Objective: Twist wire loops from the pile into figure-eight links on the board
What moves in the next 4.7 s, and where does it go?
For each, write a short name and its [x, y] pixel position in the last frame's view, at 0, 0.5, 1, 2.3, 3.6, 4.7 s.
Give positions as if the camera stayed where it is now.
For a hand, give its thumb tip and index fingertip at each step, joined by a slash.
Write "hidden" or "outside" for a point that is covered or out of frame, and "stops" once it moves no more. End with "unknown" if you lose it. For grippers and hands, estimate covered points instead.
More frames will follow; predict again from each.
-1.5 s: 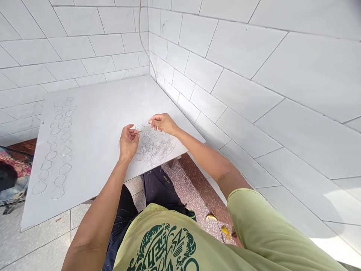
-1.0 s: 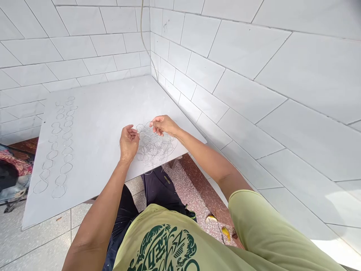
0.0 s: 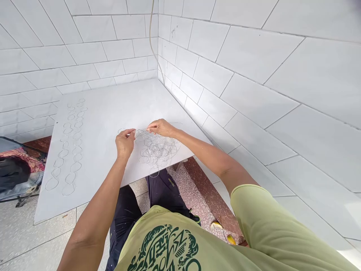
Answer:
thin wire loop: [140, 132] [138, 135] [138, 135] [49, 213] [51, 204] [51, 204]
left hand: [135, 132]/[136, 131] [135, 132]/[136, 133] [135, 137]/[136, 136] [42, 222]/[40, 228] unknown
right hand: [147, 130]/[148, 133] [138, 136]/[146, 135] [142, 135]/[145, 138] [152, 148]/[152, 149] [173, 145]/[170, 142] [176, 147]/[173, 144]

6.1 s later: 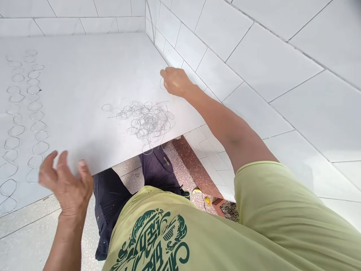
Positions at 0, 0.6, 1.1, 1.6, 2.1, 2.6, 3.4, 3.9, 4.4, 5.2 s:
thin wire loop: [162, 81] [168, 75] [158, 80] [126, 128] [121, 136] [128, 140] [129, 145] [127, 152] [129, 164] [121, 172]
left hand: [92, 164]/[75, 150] [155, 134]/[151, 119] [145, 125]/[140, 112] [118, 122]/[123, 129] [110, 128]/[116, 138] [125, 142]/[127, 145] [129, 147]/[131, 150] [126, 152]/[126, 156] [129, 159]/[129, 161] [125, 170]/[123, 170]
right hand: [166, 80]/[166, 81] [170, 73]/[174, 75] [158, 81]/[164, 82] [129, 126]/[128, 119] [125, 132]/[126, 134] [131, 135]/[130, 136] [132, 137]/[131, 142] [136, 140]/[131, 149] [140, 147]/[138, 154] [137, 144]/[136, 150]

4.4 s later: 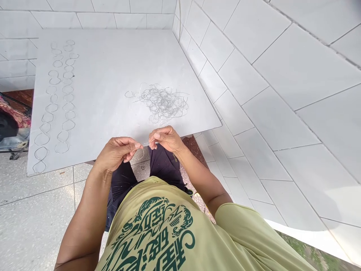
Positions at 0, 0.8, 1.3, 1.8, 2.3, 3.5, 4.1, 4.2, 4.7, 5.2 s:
thin wire loop: [140, 151] [132, 157] [134, 155] [136, 152] [139, 154] [135, 141] [141, 143] [138, 145] [143, 140] [143, 139]
left hand: [142, 145]/[141, 147] [137, 154]/[135, 155] [137, 152]/[135, 153] [137, 149]/[135, 152] [142, 154]/[140, 156] [132, 140]/[133, 143] [137, 143]/[138, 147] [138, 144]/[139, 148] [140, 139]/[141, 144] [139, 136]/[139, 141]
right hand: [154, 136]/[150, 142] [151, 133]/[148, 140] [146, 130]/[145, 132] [147, 130]/[143, 135] [142, 141]/[143, 145] [145, 134]/[142, 132] [146, 136]/[139, 134] [147, 138]/[138, 136] [146, 136]/[138, 135] [145, 136]/[141, 133]

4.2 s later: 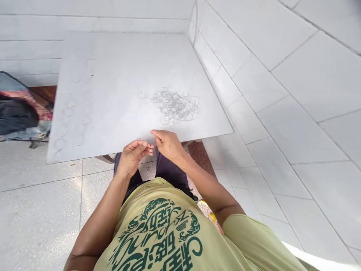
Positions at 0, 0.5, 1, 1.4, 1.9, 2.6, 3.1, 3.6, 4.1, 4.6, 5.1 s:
thin wire loop: [152, 143] [158, 140] [158, 138] [158, 140] [157, 140] [151, 136] [151, 141] [147, 131] [148, 132] [147, 135] [148, 139]
left hand: [153, 143]/[154, 146] [156, 137]/[156, 142] [155, 135]/[154, 139] [155, 137]/[154, 142] [152, 138]/[152, 142] [151, 134]/[151, 136] [147, 142]/[152, 143] [139, 132]/[144, 134] [152, 147]/[145, 128] [153, 149]/[147, 134] [152, 151]/[150, 140]
right hand: [161, 137]/[153, 134] [161, 136]/[152, 134] [159, 136]/[155, 132] [162, 136]/[154, 135] [157, 136]/[153, 132] [156, 137]/[152, 138] [155, 139]/[153, 145] [157, 128]/[150, 129] [157, 127]/[150, 126] [156, 129]/[148, 130] [155, 132]/[148, 135]

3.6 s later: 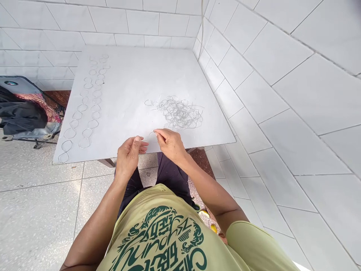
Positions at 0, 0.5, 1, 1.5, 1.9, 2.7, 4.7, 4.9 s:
thin wire loop: [148, 136] [149, 137] [148, 140] [148, 144] [149, 147] [146, 153] [111, 61] [110, 60]
left hand: [140, 137]/[145, 140] [153, 152]/[146, 134] [153, 155]/[147, 140] [152, 157]/[150, 145] [154, 157]/[152, 148] [148, 150]/[148, 152] [111, 55]/[106, 53] [106, 54]/[102, 52]
right hand: [158, 134]/[151, 135] [158, 133]/[150, 132] [157, 135]/[149, 136] [155, 138]/[148, 141] [155, 141]/[150, 146] [149, 138]/[143, 135] [157, 145]/[149, 138] [156, 144]/[149, 139]

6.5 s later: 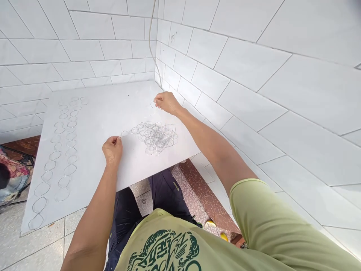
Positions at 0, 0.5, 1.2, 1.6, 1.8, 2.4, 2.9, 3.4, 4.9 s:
thin wire loop: [155, 104] [138, 131] [136, 158] [139, 160] [141, 161] [142, 160] [143, 162] [146, 164] [141, 170]
left hand: [120, 139]/[121, 140] [136, 136]/[137, 137] [135, 156]/[137, 158] [137, 157]/[139, 160] [139, 157]/[140, 160] [140, 160]/[140, 160] [142, 161]/[142, 161] [150, 165]/[148, 169] [144, 174]/[140, 177]
right hand: [156, 101]/[155, 105] [144, 120]/[144, 123] [140, 153]/[136, 154] [143, 157]/[137, 158] [143, 158]/[139, 160] [144, 157]/[141, 157] [145, 159]/[141, 161] [150, 155]/[145, 161] [147, 156]/[145, 161]

